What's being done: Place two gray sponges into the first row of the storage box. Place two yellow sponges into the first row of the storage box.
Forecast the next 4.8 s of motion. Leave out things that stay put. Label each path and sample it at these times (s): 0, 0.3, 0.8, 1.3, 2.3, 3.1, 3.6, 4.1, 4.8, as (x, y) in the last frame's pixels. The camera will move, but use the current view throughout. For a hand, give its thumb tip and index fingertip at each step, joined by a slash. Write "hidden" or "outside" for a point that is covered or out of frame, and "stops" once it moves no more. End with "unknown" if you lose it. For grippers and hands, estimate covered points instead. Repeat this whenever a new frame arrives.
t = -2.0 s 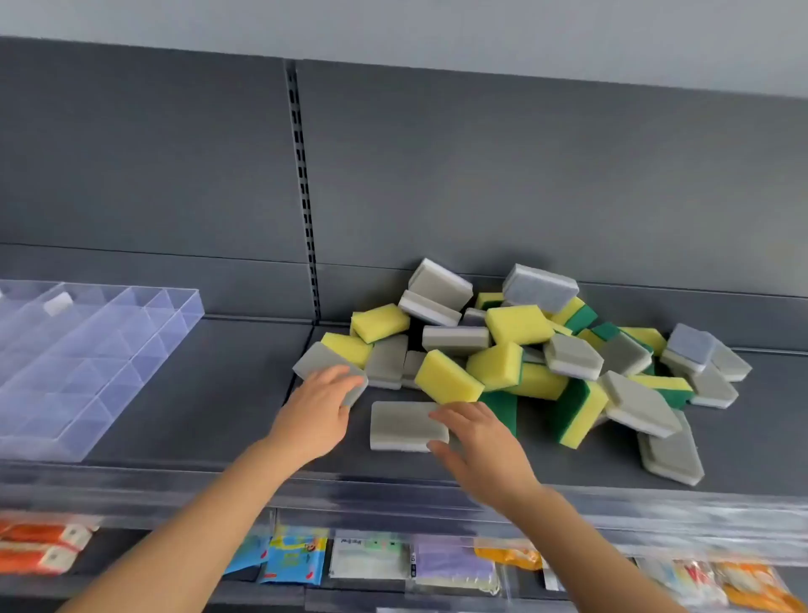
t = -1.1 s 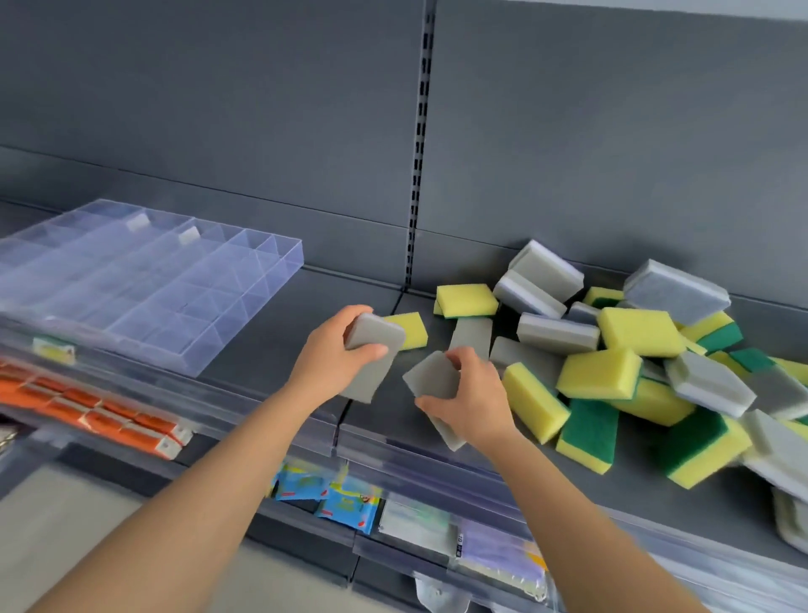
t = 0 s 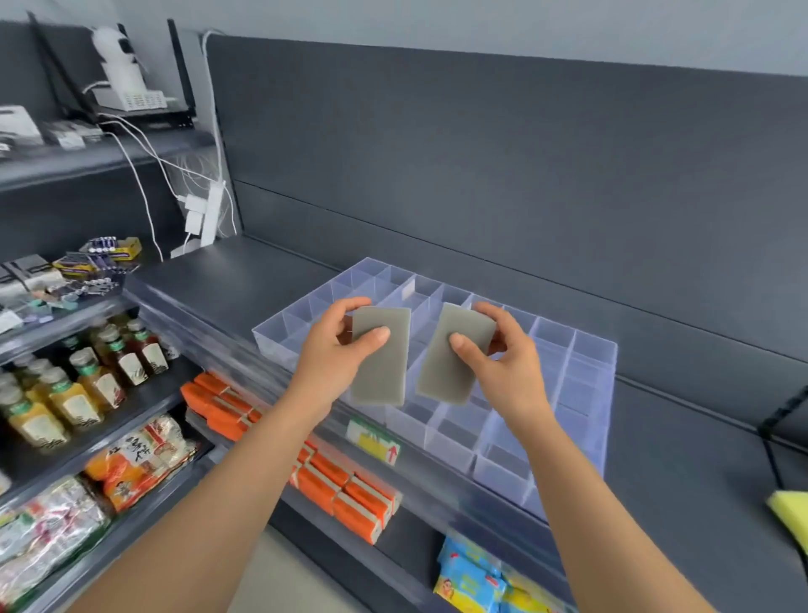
gray sponge: (380, 355) (354, 295) (344, 238) (367, 245) (374, 260) stops
gray sponge: (454, 354) (412, 295) (397, 248) (400, 266) (402, 278) (394, 269) stops
yellow sponge with green backing: (792, 516) (792, 516) (792, 516) (792, 516) (792, 516) (792, 516) (792, 516) outside outside
left hand: (385, 328)/(374, 301) (360, 273)/(352, 252) (341, 232)/(344, 213) (365, 238)/(372, 223) (363, 262)/(372, 245) (499, 372)/(521, 364) (722, 477)/(757, 489) outside outside
right hand: (455, 337)/(472, 307) (415, 273)/(427, 255) (399, 235)/(408, 220) (398, 251)/(408, 238) (399, 274)/(409, 258) (608, 448)/(640, 429) outside outside outside

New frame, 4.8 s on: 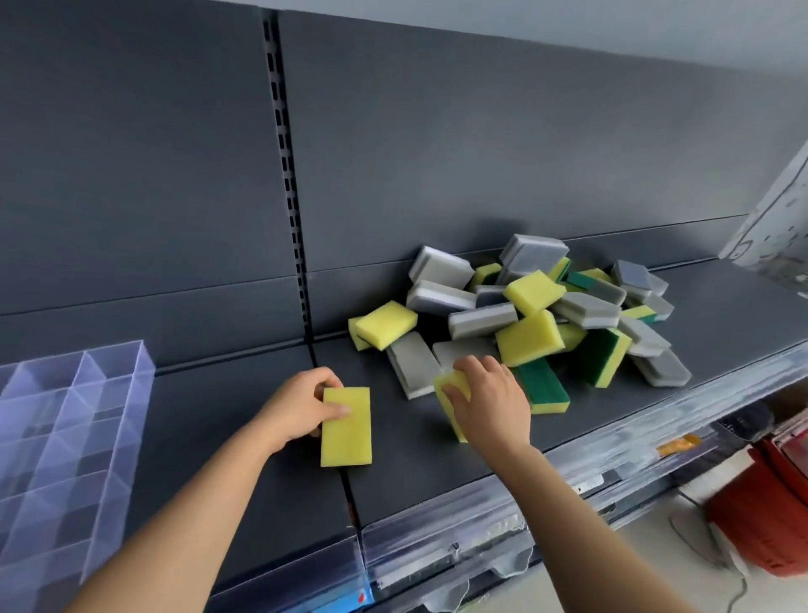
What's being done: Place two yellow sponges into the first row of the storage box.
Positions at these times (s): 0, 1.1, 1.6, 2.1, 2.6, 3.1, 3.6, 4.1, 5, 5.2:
yellow sponge with green backing: (346, 426) outside outside outside outside outside outside hidden hidden hidden
yellow sponge with green backing: (456, 401) outside outside outside outside outside outside outside stops
left hand: (349, 409)/(343, 397) outside outside outside outside outside outside outside (136, 477)/(142, 455) (247, 449)/(260, 428)
right hand: (448, 382)/(458, 367) outside outside outside outside outside outside outside (244, 483)/(266, 439) (340, 482)/(356, 446)

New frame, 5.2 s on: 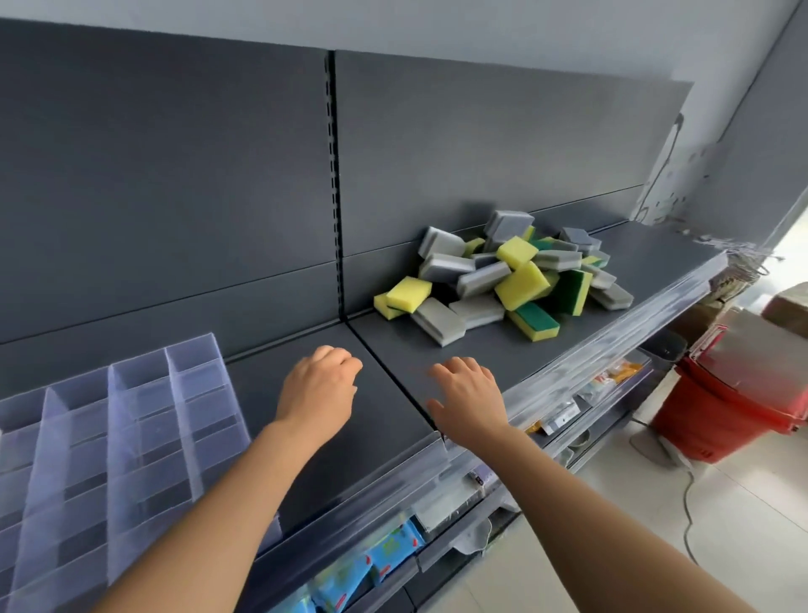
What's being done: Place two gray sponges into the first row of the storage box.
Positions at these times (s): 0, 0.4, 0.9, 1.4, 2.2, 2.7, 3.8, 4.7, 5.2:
gray sponge: (438, 321) (438, 321) (450, 333) (454, 356) (393, 418) (171, 595) outside outside outside
gray sponge: (477, 310) (477, 310) (467, 307) (471, 333) (435, 362) (257, 489) (18, 373) (45, 362) (60, 381)
left hand: (351, 385)/(355, 369) (439, 338)/(439, 325) (456, 319)/(454, 301) (481, 353)/(445, 339) (380, 399)/(357, 377) (128, 587)/(71, 554) outside outside outside
right hand: (427, 395)/(429, 371) (485, 354)/(486, 334) (472, 315)/(468, 299) (459, 333)/(470, 317) (428, 348)/(421, 322) (246, 467)/(244, 418) (35, 362)/(27, 331) (59, 352)/(52, 329) (74, 376)/(68, 353)

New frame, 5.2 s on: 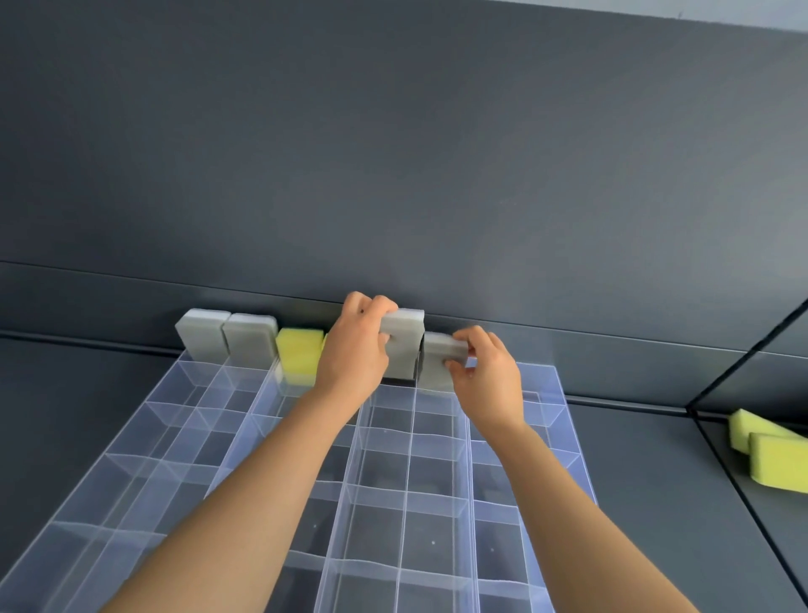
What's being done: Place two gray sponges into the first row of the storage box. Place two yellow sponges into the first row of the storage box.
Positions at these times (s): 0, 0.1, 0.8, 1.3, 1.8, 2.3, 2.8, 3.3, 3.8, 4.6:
gray sponge: (401, 343) (404, 350) stops
yellow sponge with green backing: (779, 461) (779, 461) (779, 461) (779, 461) (779, 461) (779, 461) (779, 461) (779, 461) (779, 461) outside
left hand: (375, 333)/(391, 310) (380, 340)/(395, 318) (368, 353)/(388, 343) (402, 376)/(405, 350) (511, 448)/(537, 433) (752, 564)/(788, 555) outside outside outside outside
right hand: (452, 361)/(455, 339) (450, 366)/(454, 345) (452, 365)/(449, 349) (473, 381)/(481, 351) (623, 477)/(638, 446) outside outside outside outside outside

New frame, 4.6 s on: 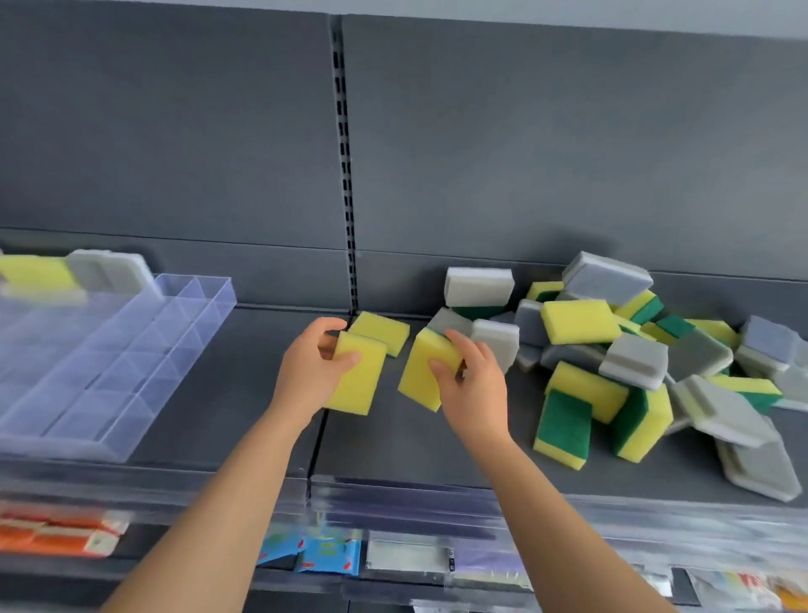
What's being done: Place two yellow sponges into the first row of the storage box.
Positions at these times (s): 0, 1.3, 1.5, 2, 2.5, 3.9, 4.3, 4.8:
yellow sponge with green backing: (355, 373) (115, 299) (127, 282) (140, 259) (161, 269) (173, 288) (165, 286) (165, 286)
yellow sponge with green backing: (429, 369) (175, 289) (181, 271) (198, 272) (209, 291) (204, 286) stops
left hand: (356, 352)/(350, 324) (95, 286)/(83, 264) (106, 272)/(101, 253) (120, 251)/(119, 232) (143, 257)/(146, 241) (132, 291)/(146, 283) (166, 315)/(175, 297) (271, 363)/(289, 346)
right hand: (436, 356)/(446, 327) (171, 279)/(170, 260) (178, 263)/(176, 246) (198, 263)/(197, 254) (209, 279)/(213, 271) (199, 284)/(207, 263) (220, 315)/(235, 293) (335, 387)/(355, 358)

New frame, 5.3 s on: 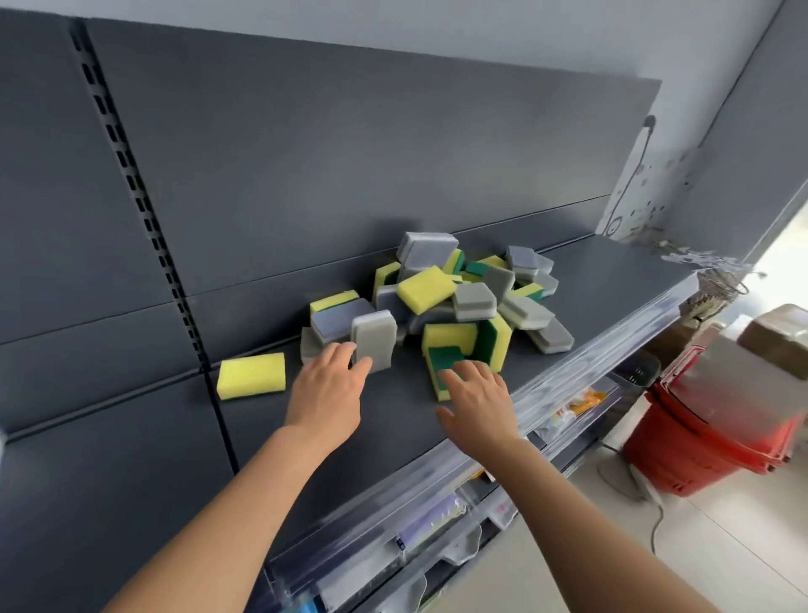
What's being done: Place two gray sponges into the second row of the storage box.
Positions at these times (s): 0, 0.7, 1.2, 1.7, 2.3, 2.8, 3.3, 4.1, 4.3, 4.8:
gray sponge: (374, 339) (390, 337) (368, 379) (186, 558) outside hidden hidden hidden outside outside
gray sponge: (473, 301) (469, 291) (425, 334) (267, 495) outside hidden hidden outside outside outside
left hand: (341, 400)/(359, 367) (397, 322)/(387, 298) (364, 360)/(342, 323) (178, 548)/(127, 517) unknown
right hand: (437, 403)/(439, 372) (471, 309)/(469, 287) (434, 313)/(426, 279) (271, 484)/(243, 445) unknown

